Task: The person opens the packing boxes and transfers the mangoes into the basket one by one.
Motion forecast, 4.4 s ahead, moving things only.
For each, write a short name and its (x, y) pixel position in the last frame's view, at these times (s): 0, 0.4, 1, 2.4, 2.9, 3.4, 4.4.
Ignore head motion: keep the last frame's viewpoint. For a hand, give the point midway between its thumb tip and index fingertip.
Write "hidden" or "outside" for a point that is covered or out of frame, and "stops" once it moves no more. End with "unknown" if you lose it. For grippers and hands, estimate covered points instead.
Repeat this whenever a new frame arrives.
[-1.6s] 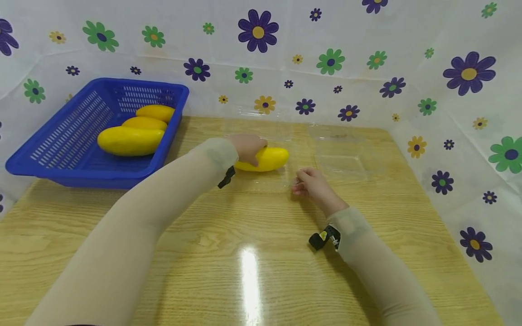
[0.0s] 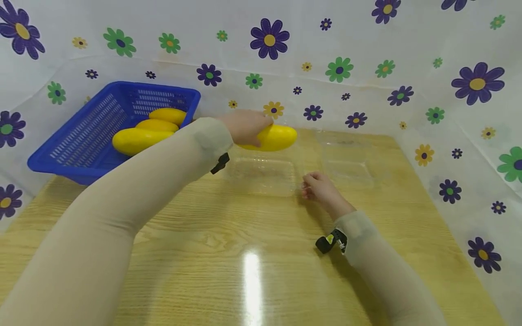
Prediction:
yellow mango: (268, 138) (266, 135) (264, 131) (239, 131) (223, 131) (212, 125) (185, 122)
left hand: (259, 140) (257, 137) (257, 132) (231, 131) (217, 131) (207, 128) (183, 125)

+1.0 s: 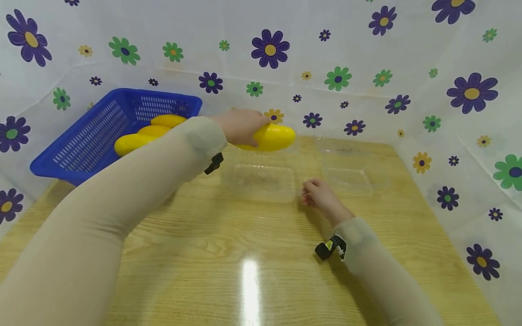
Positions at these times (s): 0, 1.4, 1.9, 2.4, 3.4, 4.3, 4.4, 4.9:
yellow mango: (265, 138) (240, 137) (224, 137) (214, 131) (187, 129) (164, 131) (164, 132) (154, 134)
left hand: (258, 138) (232, 137) (218, 137) (209, 134) (185, 131) (164, 132) (163, 132) (156, 133)

